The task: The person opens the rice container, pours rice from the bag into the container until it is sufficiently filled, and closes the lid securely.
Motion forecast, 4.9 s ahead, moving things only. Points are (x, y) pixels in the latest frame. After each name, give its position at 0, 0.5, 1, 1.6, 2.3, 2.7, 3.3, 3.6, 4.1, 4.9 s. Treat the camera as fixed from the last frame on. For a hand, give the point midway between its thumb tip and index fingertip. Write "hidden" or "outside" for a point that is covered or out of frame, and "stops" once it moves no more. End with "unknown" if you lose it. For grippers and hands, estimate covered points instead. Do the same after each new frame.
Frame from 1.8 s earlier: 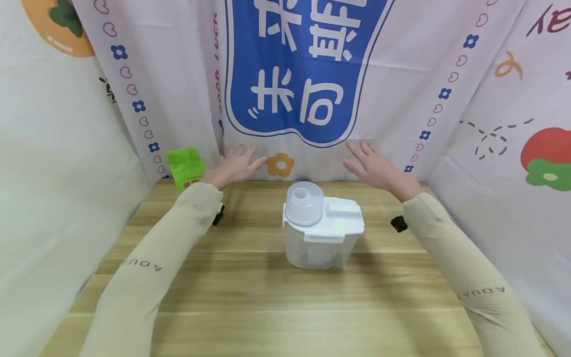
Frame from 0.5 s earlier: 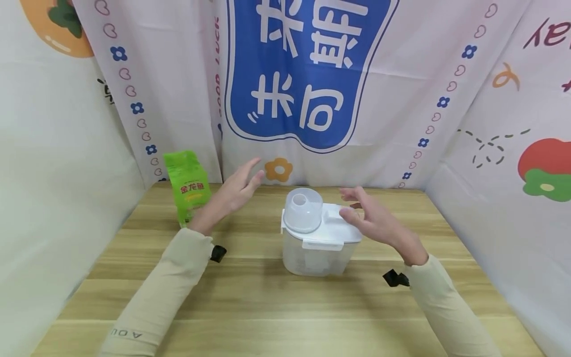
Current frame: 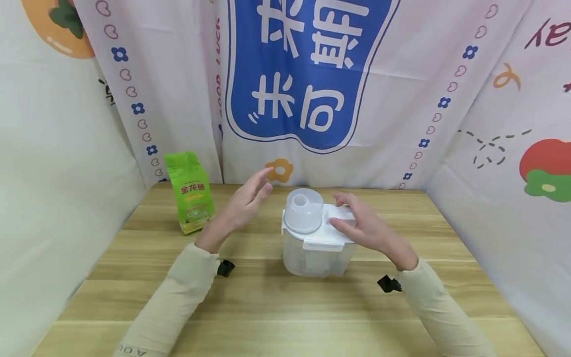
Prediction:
left hand: (265, 176) (279, 197) (285, 207) stops
right hand: (325, 214) (322, 212) (320, 211) (326, 225) (333, 242) (331, 248) (329, 242) (329, 238) stops

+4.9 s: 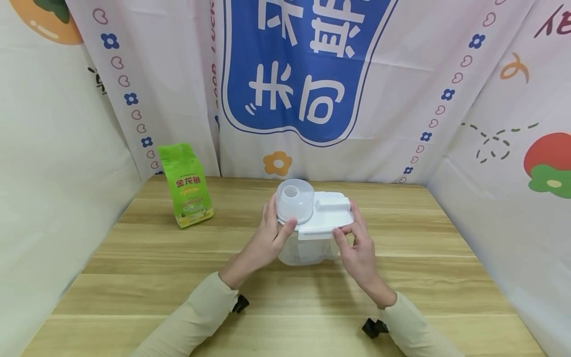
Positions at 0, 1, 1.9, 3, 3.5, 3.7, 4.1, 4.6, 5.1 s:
left hand: (281, 204) (280, 204) (280, 205) (282, 208) (282, 209) (282, 209) (281, 210) (275, 206) (270, 202)
right hand: (329, 234) (329, 232) (329, 231) (329, 232) (346, 226) (350, 217) (344, 201) (340, 201) (336, 206)

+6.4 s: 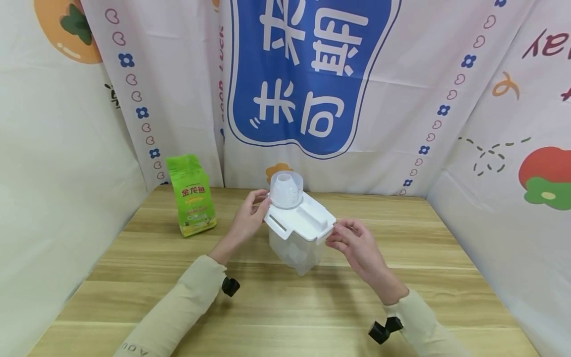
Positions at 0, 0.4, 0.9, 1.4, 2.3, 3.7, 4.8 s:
left hand: (262, 195) (262, 198) (270, 205) (275, 210) (274, 211) (277, 214) (299, 223)
right hand: (327, 225) (326, 228) (322, 230) (321, 230) (321, 230) (324, 232) (317, 205)

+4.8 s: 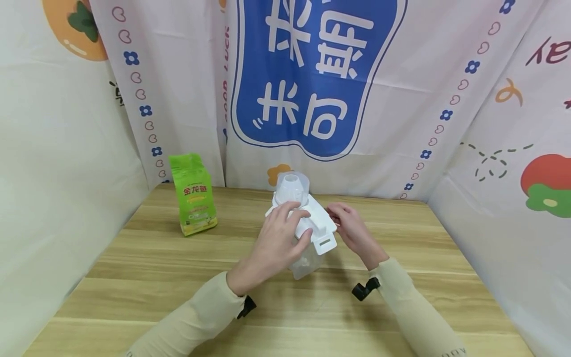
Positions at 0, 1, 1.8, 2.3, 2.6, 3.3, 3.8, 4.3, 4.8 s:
left hand: (301, 224) (313, 227) (306, 233) (299, 239) (297, 241) (287, 221) stops
right hand: (319, 206) (303, 195) (306, 204) (307, 209) (312, 212) (323, 219) stops

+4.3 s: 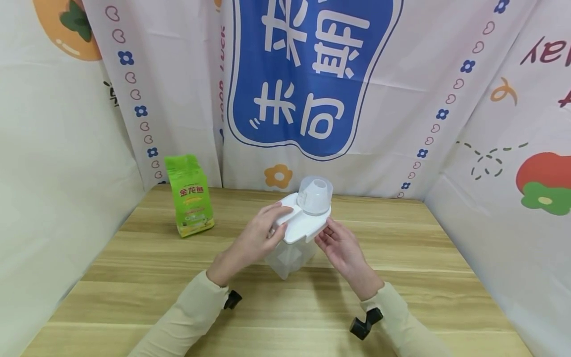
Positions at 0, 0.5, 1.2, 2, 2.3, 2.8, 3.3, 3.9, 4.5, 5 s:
clear plastic rice container with white lid: (296, 229) (296, 229) (296, 229) (295, 229) (297, 229) (297, 231) (295, 231) (292, 234) (287, 237) (286, 238)
left hand: (282, 218) (282, 219) (282, 219) (281, 218) (282, 219) (275, 219) (270, 216) (263, 208) (259, 204) (259, 204)
right hand: (318, 219) (318, 219) (318, 220) (318, 219) (319, 220) (319, 227) (326, 229) (335, 210) (321, 217) (316, 224)

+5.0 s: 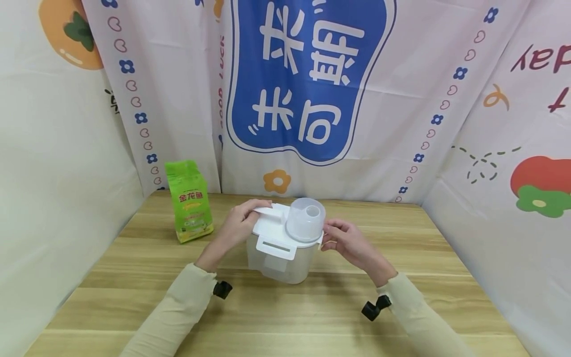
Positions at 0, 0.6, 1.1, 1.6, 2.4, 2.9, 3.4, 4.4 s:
left hand: (258, 208) (258, 206) (259, 205) (258, 205) (259, 209) (259, 213) (260, 216) (244, 210)

